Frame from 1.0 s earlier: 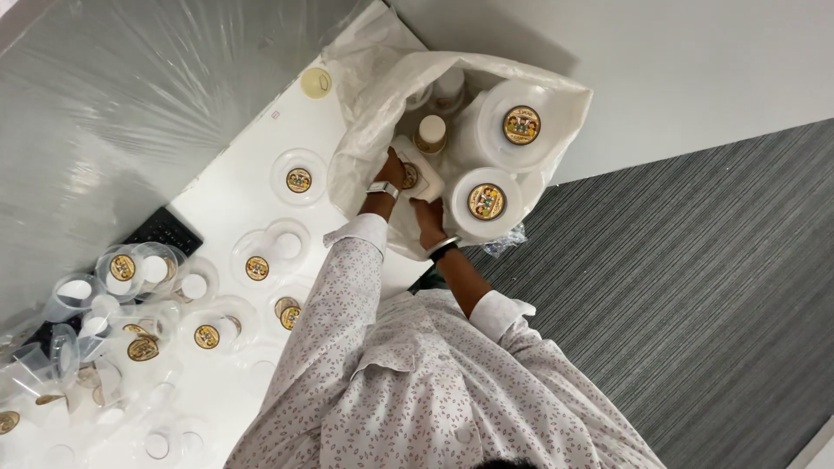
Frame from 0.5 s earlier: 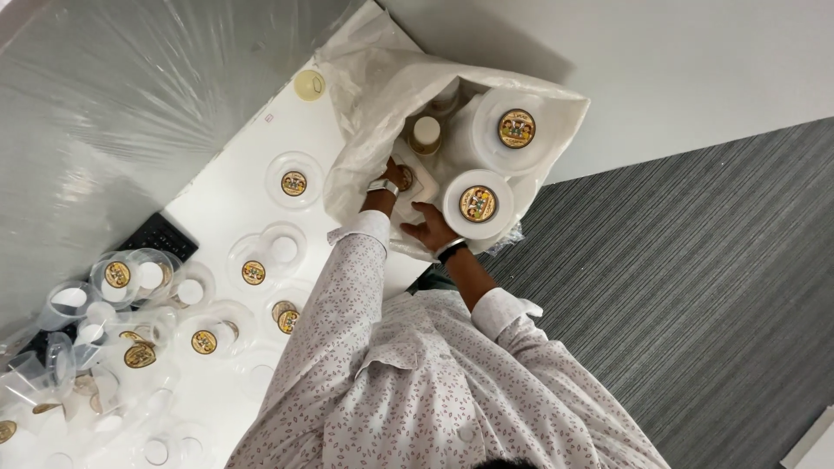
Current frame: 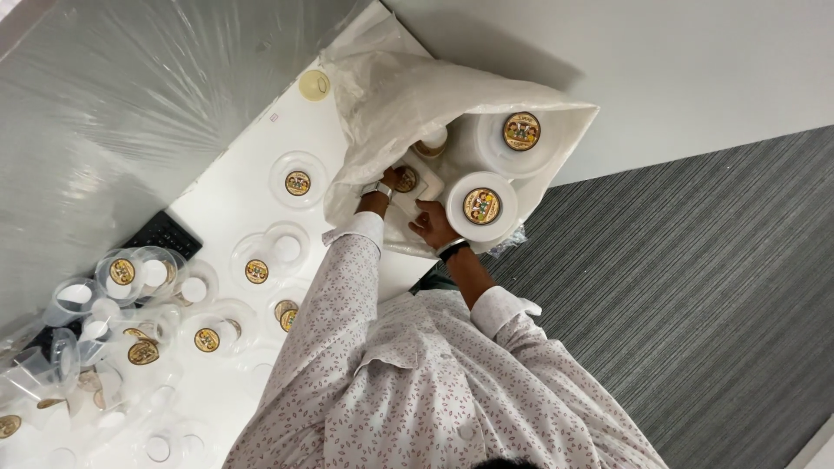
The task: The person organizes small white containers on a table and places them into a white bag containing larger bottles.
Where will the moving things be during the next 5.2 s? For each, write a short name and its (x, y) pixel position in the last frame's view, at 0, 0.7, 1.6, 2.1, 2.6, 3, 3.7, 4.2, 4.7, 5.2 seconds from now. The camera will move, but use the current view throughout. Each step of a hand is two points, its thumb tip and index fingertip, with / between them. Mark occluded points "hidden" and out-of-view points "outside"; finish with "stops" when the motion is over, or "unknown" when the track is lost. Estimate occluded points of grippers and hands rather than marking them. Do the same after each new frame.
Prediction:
tall stack of small plastic cups: hidden (409, 110) (421, 43) (442, 49) (425, 54) (424, 55) (418, 56) (404, 65) (391, 75) (391, 75)
stack of small plastic cups: (458, 93) (458, 93) (458, 93) hidden hidden hidden (467, 56) (455, 80) (442, 93) (442, 93)
left hand: (414, 174)/(399, 166) (421, 136)/(398, 120) (451, 89)/(438, 46) (447, 90)/(431, 27) (434, 90)/(413, 35) (442, 93)/(421, 36) (433, 89)/(422, 38) (431, 78)/(428, 39) (447, 143)/(440, 110) (404, 106)/(397, 61)
right hand: (418, 202)/(424, 206) (415, 150)/(430, 116) (406, 79)/(443, 39) (437, 79)/(473, 33) (415, 88)/(434, 43) (416, 78)/(449, 34) (433, 78)/(484, 46) (438, 80)/(483, 73) (525, 156)/(521, 141) (489, 249)/(498, 231)

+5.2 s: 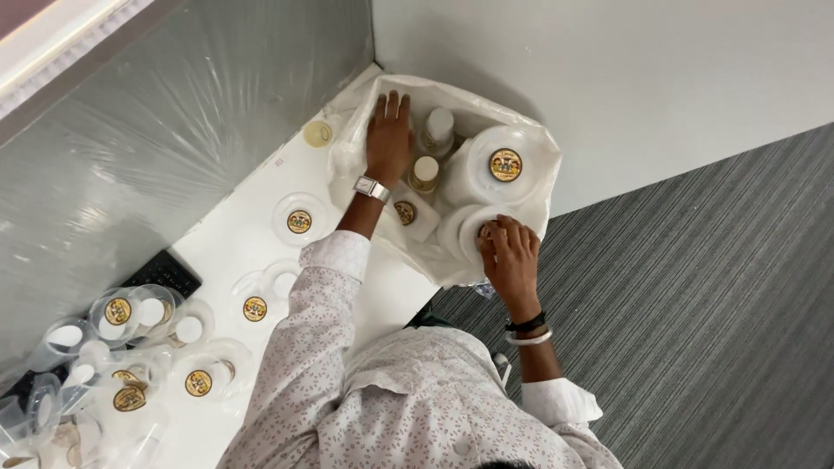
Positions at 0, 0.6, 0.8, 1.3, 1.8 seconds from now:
left hand: (409, 131)/(404, 95) (294, 312)/(295, 305) (248, 399)/(243, 393) outside outside
right hand: (482, 240)/(490, 222) (318, 389)/(306, 371) (311, 418)/(300, 397) (314, 418)/(301, 396) (256, 405)/(260, 392)

